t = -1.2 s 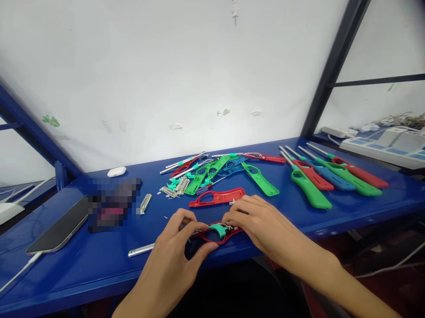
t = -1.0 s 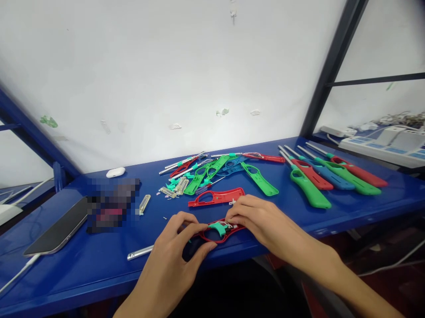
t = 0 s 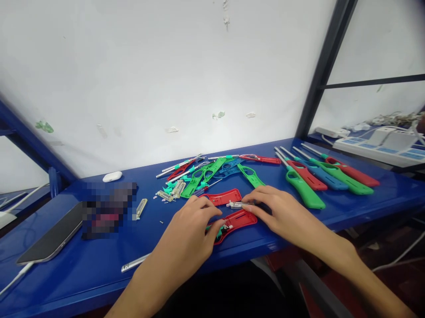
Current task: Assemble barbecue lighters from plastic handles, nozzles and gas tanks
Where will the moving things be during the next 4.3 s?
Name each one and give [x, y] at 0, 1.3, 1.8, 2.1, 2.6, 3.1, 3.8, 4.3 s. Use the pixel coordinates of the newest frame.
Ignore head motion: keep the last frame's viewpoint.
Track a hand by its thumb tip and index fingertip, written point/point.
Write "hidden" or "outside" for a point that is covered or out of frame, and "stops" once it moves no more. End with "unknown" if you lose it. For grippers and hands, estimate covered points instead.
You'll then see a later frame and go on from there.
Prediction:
clear gas tank: [238, 205] [234, 212] stops
right hand: [246, 204]/[242, 203] [239, 200]/[235, 208] stops

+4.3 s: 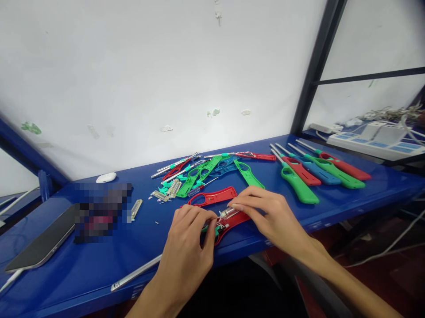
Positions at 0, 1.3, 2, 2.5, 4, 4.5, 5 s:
clear gas tank: [229, 212] [228, 213] [229, 214] [230, 212] [232, 215] stops
left hand: [212, 219]/[218, 224] [212, 220]/[220, 226] [212, 218]/[219, 223] [213, 219]/[219, 224] [215, 224]/[223, 219] [223, 237]/[225, 219] [224, 234]/[228, 225]
right hand: [236, 203]/[228, 207] [238, 206]/[226, 210] [239, 206]/[228, 209] [240, 205]/[229, 208] [237, 203]/[233, 213] [237, 204]/[234, 216] [236, 205]/[230, 207]

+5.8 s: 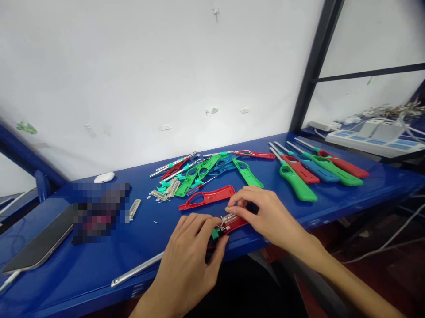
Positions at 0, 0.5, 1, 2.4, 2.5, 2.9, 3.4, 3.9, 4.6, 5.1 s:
red lighter body with metal nozzle and green trigger: [218, 232] [217, 234] [218, 235] [211, 235] [210, 235] [208, 236] stops
left hand: [222, 234]/[226, 226] [222, 235]/[226, 227] [222, 237]/[227, 228] [193, 232]/[204, 215] [183, 234]/[191, 223] [185, 238]/[192, 237] [191, 238]/[200, 221] [196, 237]/[208, 230] [195, 238]/[203, 236] [196, 238]/[203, 236]
right hand: [228, 208]/[230, 210] [232, 220]/[229, 221] [234, 221]/[226, 222] [235, 224]/[224, 222] [235, 224]/[224, 221] [235, 223]/[224, 221] [235, 223]/[224, 222] [233, 225]/[222, 219] [219, 239]/[211, 233] [220, 239]/[211, 233]

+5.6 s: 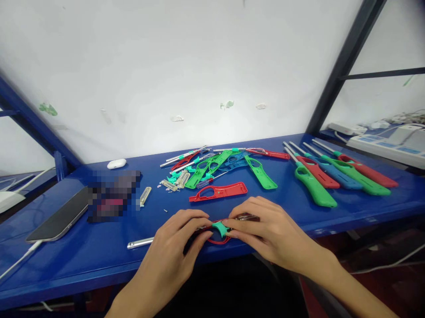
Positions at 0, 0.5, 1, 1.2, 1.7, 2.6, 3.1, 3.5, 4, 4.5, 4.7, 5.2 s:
red plastic handle cover half: [221, 192] [221, 192] [221, 192] [221, 192] [219, 192] [229, 208] [229, 216] [228, 221] stops
left hand: [206, 231]/[213, 228] [209, 232]/[214, 227] [214, 234]/[211, 225] [212, 234]/[210, 224] [211, 234]/[212, 222] [179, 215]/[191, 204] [189, 220]/[196, 214] [190, 226]/[197, 220] [190, 226]/[197, 220] [191, 226]/[198, 223] [192, 225]/[200, 225] [189, 225]/[200, 228]
right hand: [231, 234]/[223, 228] [230, 233]/[222, 228] [232, 234]/[218, 226] [236, 229]/[219, 223] [245, 192]/[229, 186] [252, 193]/[240, 199] [247, 218]/[238, 204] [245, 224]/[235, 209] [244, 226]/[235, 211] stops

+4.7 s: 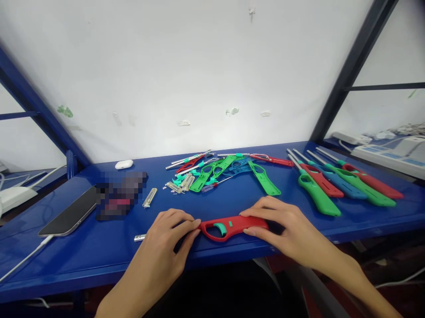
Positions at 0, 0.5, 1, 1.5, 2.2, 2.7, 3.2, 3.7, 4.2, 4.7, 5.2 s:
red lighter body with metal nozzle and green trigger: [218, 231] [218, 231] [220, 224] [221, 231] [222, 231] [220, 223] [227, 234] [230, 234] [224, 232] [248, 188] [239, 193]
red plastic handle cover half: [232, 226] [232, 226] [235, 226] [236, 233] [234, 232] [236, 223] [242, 236] [245, 236] [237, 238] [258, 197] [250, 202]
left hand: [197, 227]/[204, 228] [195, 227]/[204, 230] [193, 228]/[210, 210] [208, 239]/[219, 221] [205, 234]/[217, 223] [192, 225]/[199, 212] [195, 237]/[212, 229] [195, 240]/[216, 234] [192, 231]/[211, 222] [189, 227]/[208, 208] [196, 223]/[208, 210]
right hand: [246, 228]/[239, 217] [246, 228]/[239, 218] [247, 228]/[237, 207] [243, 234]/[240, 226] [244, 233]/[236, 224] [245, 228]/[235, 208] [248, 244]/[235, 218] [248, 248]/[234, 218] [250, 250]/[231, 239] [260, 206]/[246, 181] [257, 210]/[246, 190]

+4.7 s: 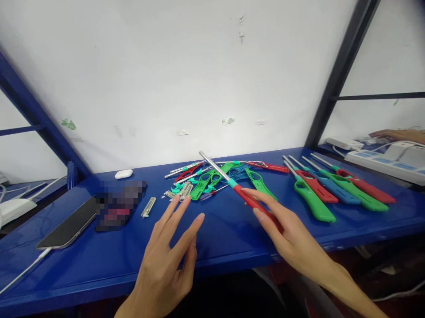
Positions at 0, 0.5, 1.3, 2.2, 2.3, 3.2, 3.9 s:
red lighter body with metal nozzle and green trigger: [244, 196] [236, 202] [238, 199] [243, 199] [243, 199] [194, 235] [194, 233]
red plastic handle cover half: [254, 205] [247, 211] [248, 208] [251, 206] [256, 210] [208, 236] [209, 234]
left hand: [188, 237]/[205, 218] [195, 233]/[206, 219] [195, 234]/[205, 225] [196, 234]/[207, 227] [197, 233]/[208, 223] [188, 220]/[198, 224] [199, 228]/[198, 222]
right hand: [256, 214]/[242, 190] [254, 218]/[243, 198] [256, 215]/[245, 195] [260, 211]/[254, 205] [255, 214]/[251, 197] [215, 241]/[221, 259] [219, 233]/[212, 235]

